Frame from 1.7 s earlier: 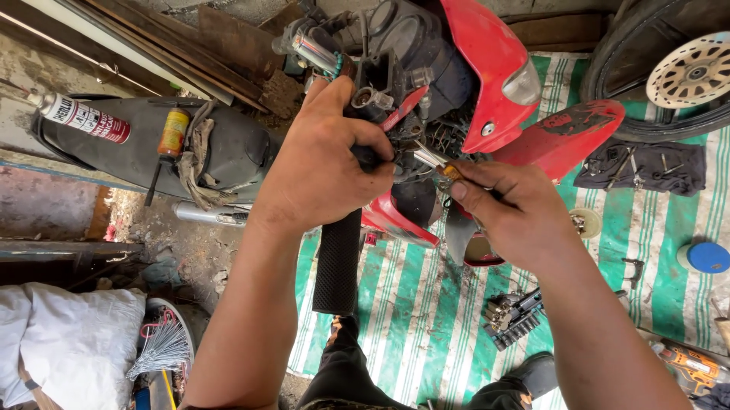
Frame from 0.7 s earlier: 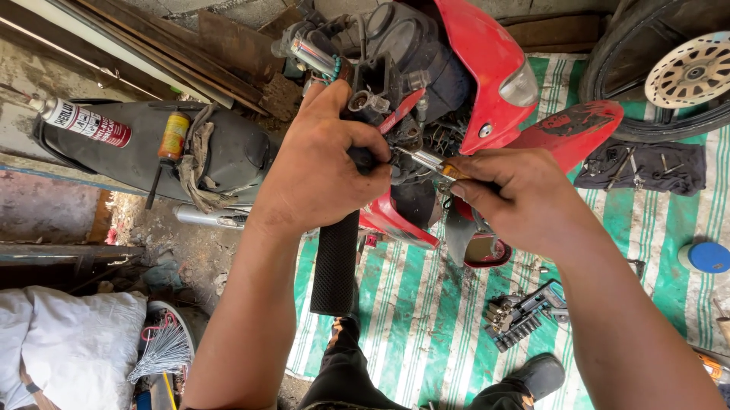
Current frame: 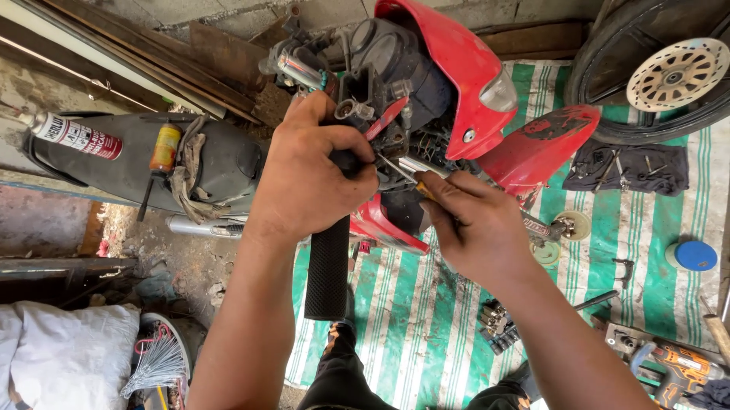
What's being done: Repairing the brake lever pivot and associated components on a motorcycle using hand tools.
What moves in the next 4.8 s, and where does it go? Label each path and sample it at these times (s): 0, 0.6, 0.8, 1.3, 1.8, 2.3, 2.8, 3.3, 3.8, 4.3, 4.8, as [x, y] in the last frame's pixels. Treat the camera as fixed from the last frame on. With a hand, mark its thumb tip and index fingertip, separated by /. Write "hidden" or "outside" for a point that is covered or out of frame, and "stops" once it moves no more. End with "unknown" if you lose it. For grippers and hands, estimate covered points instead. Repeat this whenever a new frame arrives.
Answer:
yellow-handled hook pick tool: [420, 186] [427, 183] [418, 191] [443, 197] [423, 167] [420, 186] [517, 328] outside outside outside outside
small black rubber boot: hidden hidden hidden hidden hidden hidden [447, 300] outside outside outside outside
left hand: [366, 162]/[370, 164] [372, 166]/[370, 163] [379, 163]/[371, 155] [292, 201]/[272, 180] [352, 287]/[353, 267] [359, 295]/[360, 280] [387, 349]/[405, 348] outside outside outside outside
right hand: [428, 200]/[421, 176] [432, 200]/[427, 178] [419, 212]/[422, 185] [436, 205]/[445, 195] [389, 162]/[385, 176] [396, 175]/[398, 165] [453, 315]/[451, 295] outside/[480, 409] outside outside outside

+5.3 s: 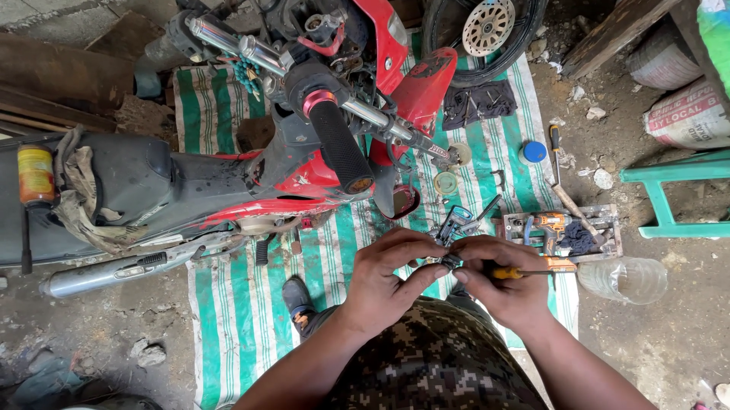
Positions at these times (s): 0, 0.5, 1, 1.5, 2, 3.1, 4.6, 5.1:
yellow-handled hook pick tool: [516, 273] [509, 290] [504, 291] [499, 267] [493, 270] [460, 296] [457, 249] [470, 249]
small black rubber boot: [452, 261] [448, 274] [445, 282] [408, 253] [397, 254] [411, 276] [427, 268] [434, 264]
left hand: [443, 262]/[446, 245] [445, 275]/[437, 268] [440, 286]/[439, 285] [401, 263]/[400, 249] [390, 257]/[395, 245] [403, 275]/[406, 265] [430, 276]/[430, 254] [427, 274]/[426, 254]
right hand: [454, 269]/[460, 260] [451, 288]/[451, 273] [445, 296]/[452, 281] [477, 285]/[464, 256] [458, 279]/[457, 272] [459, 310]/[449, 288] [444, 268]/[437, 260] [449, 267]/[443, 256]

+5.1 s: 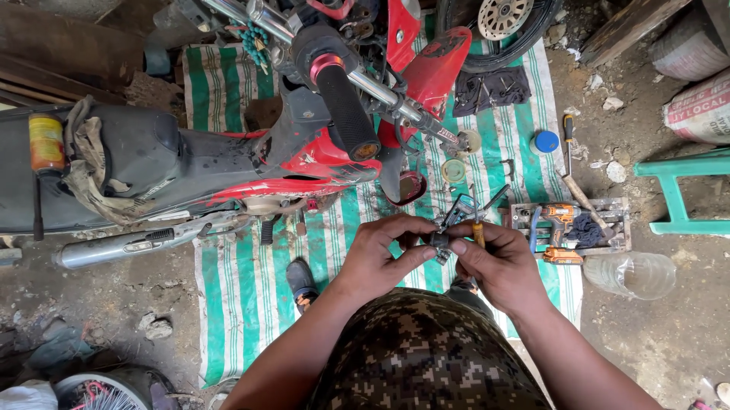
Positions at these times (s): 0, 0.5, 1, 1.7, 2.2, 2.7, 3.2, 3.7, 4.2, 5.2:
yellow-handled hook pick tool: [478, 227] [478, 231] [488, 239] [490, 232] [490, 227] [484, 225] [488, 234] [494, 244] [521, 249] [542, 259]
small black rubber boot: [440, 240] [417, 241] [424, 231] [441, 235] [452, 242] [447, 244] [445, 237] [457, 234] [481, 247] [514, 256]
left hand: [433, 248]/[433, 228] [414, 250]/[417, 231] [412, 237]/[421, 219] [436, 240]/[448, 227] [457, 257]/[456, 225] [449, 248]/[459, 230] [453, 237]/[461, 221] [451, 239]/[460, 211] [474, 248]/[487, 219] [521, 262]/[529, 229]
right hand: [456, 245]/[449, 234] [456, 250]/[450, 236] [458, 255]/[474, 272] [460, 244]/[455, 239] [463, 247]/[457, 235] [466, 241]/[456, 231] [469, 249]/[456, 242] [475, 256]/[463, 251] [488, 258]/[486, 241] [518, 260]/[517, 260]

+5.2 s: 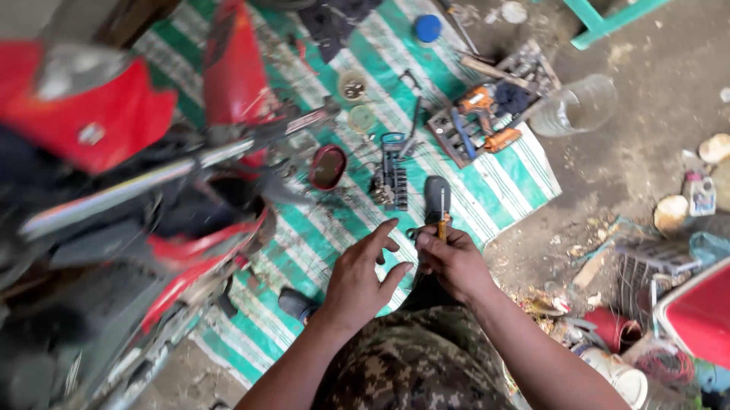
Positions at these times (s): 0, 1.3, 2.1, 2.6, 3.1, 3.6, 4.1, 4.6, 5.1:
yellow-handled hook pick tool: [443, 221] [461, 67] [469, 80] [466, 83] [467, 114] [449, 142] [442, 139] [445, 138] [428, 100]
small black rubber boot: [415, 235] hidden [453, 90] [452, 94] hidden hidden hidden hidden hidden
small metal brake piston: hidden hidden [442, 138] [439, 139] [435, 139] [430, 138] [415, 155] [412, 145] [415, 110]
left hand: [408, 264]/[396, 224] [380, 187]/[377, 186] [443, 140]/[433, 140] [446, 138]/[434, 138] [441, 132]/[437, 124] [432, 137]/[429, 134] [417, 158]/[413, 154] [414, 146]/[411, 143] [414, 116]/[410, 113]
right hand: [420, 237]/[420, 237] [448, 77]/[448, 80] [457, 90]/[460, 91] [455, 92]/[458, 93] [455, 124]/[459, 122] [446, 144]/[448, 141] [441, 141]/[445, 137] [444, 142]/[447, 140] [420, 103]/[424, 106]

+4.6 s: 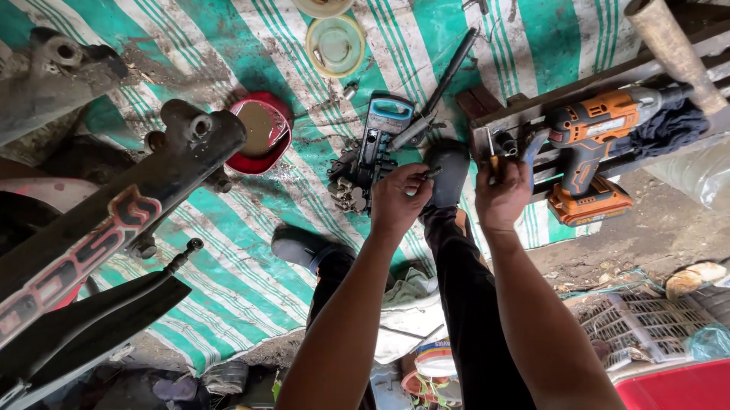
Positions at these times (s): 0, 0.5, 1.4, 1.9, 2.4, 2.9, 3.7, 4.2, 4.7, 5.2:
yellow-handled hook pick tool: [494, 159] [515, 166] outside outside outside outside [470, 31] [361, 223] outside hidden
small metal brake piston: [427, 174] [469, 171] outside outside outside outside hidden hidden hidden hidden
left hand: [430, 179]/[425, 166] [460, 182]/[453, 164] outside outside outside outside [391, 1]/[394, 8] outside outside outside
right hand: [487, 166]/[496, 167] [492, 163]/[498, 178] outside outside outside outside [475, 52]/[477, 53] [655, 207]/outside outside/[602, 390] unknown

